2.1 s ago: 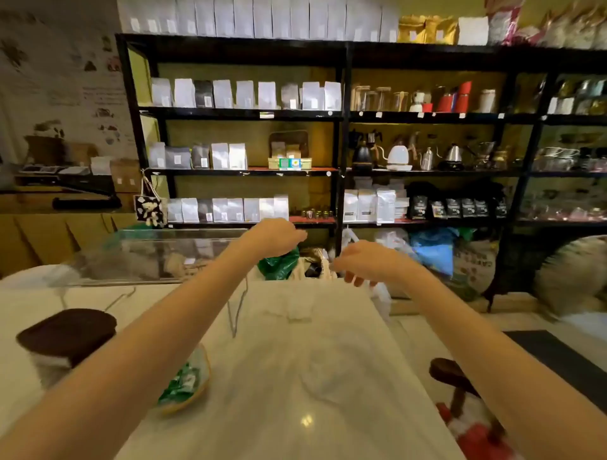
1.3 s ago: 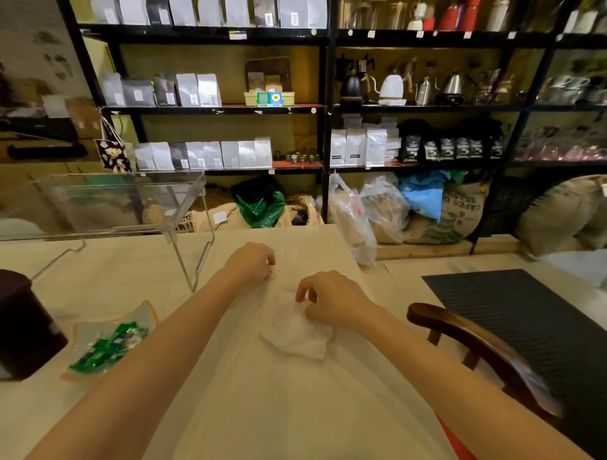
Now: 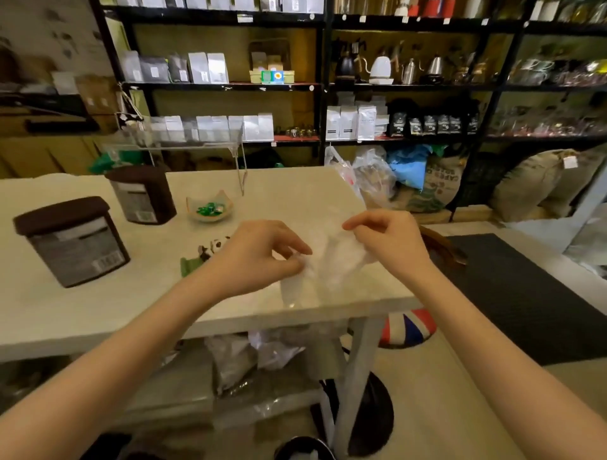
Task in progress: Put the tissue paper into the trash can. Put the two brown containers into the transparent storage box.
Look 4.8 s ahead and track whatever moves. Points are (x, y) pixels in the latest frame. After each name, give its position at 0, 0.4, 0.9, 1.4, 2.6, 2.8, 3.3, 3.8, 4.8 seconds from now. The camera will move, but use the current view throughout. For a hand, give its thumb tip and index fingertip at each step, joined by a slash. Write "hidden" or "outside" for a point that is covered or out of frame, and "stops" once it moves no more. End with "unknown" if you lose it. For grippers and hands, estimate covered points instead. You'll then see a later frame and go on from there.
small white tissue: (298, 283) (311, 411) outside outside hidden hidden hidden hidden hidden
large white tissue: (343, 258) (353, 404) outside outside hidden hidden hidden hidden hidden
brown lidded container: (74, 242) (74, 242) (74, 242) (74, 242) (74, 242) (74, 242) (96, 239) (120, 245) (105, 96)
left hand: (305, 258)/(315, 252) (305, 422)/(317, 403) outside outside (275, 371)/(273, 360) (224, 314)/(225, 290) (42, 247)/(9, 205) (72, 276)/(58, 233) (83, 103)/(67, 81)
right hand: (355, 226)/(340, 224) (363, 372)/(349, 370) outside outside (288, 388)/(276, 375) (242, 328)/(229, 312) (122, 236)/(120, 221) (103, 246)/(108, 224) (112, 85)/(113, 74)

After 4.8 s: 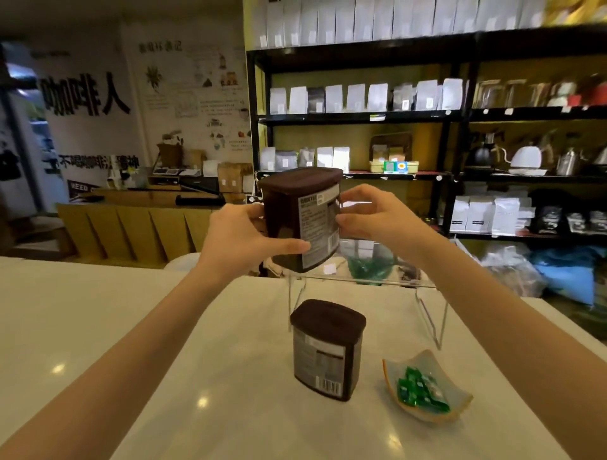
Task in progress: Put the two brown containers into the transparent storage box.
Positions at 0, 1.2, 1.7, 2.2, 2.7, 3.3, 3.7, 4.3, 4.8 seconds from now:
brown lidded container: (303, 218) (316, 221) stops
brown lidded container: (327, 349) (327, 349) (327, 349) (327, 349) (327, 349) (326, 347) (331, 278) (370, 204) (365, 216)
left hand: (307, 245)/(286, 213) (329, 232)/(302, 222) (326, 233)/(297, 220) (307, 227)/(301, 210) (300, 325)/(297, 276) (331, 351)/(313, 314) (330, 272)/(318, 248) (356, 186)/(357, 170) (353, 200)/(362, 207)
right hand: (336, 218)/(333, 202) (335, 200)/(325, 214) (338, 207)/(323, 218) (349, 223)/(343, 219) (361, 353)/(356, 315) (337, 361)/(345, 324) (344, 277)/(347, 243) (364, 218)/(387, 185) (357, 230)/(377, 206)

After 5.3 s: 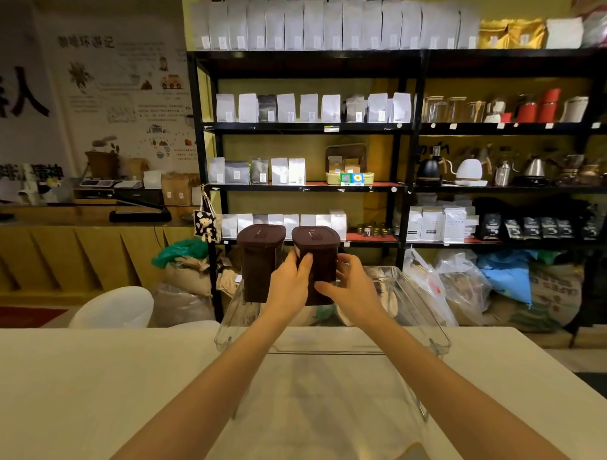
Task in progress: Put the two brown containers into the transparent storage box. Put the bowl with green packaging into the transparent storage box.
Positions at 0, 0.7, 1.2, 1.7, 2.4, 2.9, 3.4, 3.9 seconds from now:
small bowl with green packets: (414, 453) (414, 453) (414, 453) (414, 453) outside (408, 380) (395, 272) (378, 276)
left hand: (307, 250)/(311, 246) (299, 252)/(297, 264) (305, 266)/(293, 257) (386, 450)/(349, 382) outside/(384, 458) outside/(411, 399) (396, 292)/(395, 264) (379, 286)/(379, 271)
right hand: (313, 283)/(332, 255) (310, 293)/(323, 253) (351, 303)/(346, 269) outside/(436, 419) outside outside/(478, 424) (437, 289)/(436, 278) (405, 282)/(405, 275)

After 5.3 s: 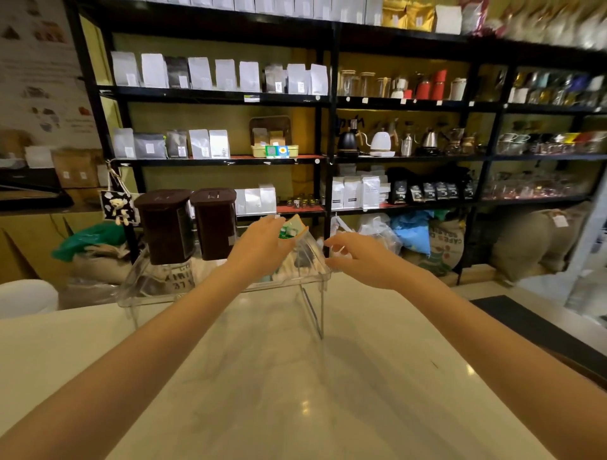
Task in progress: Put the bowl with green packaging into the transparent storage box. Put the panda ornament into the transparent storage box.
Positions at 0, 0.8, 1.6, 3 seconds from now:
panda ornament on green base: outside outside outside (297, 246)
left hand: (295, 237)/(285, 213) outside outside (282, 254)/(280, 243)
right hand: (323, 255)/(319, 241) outside outside (300, 235)/(304, 225)

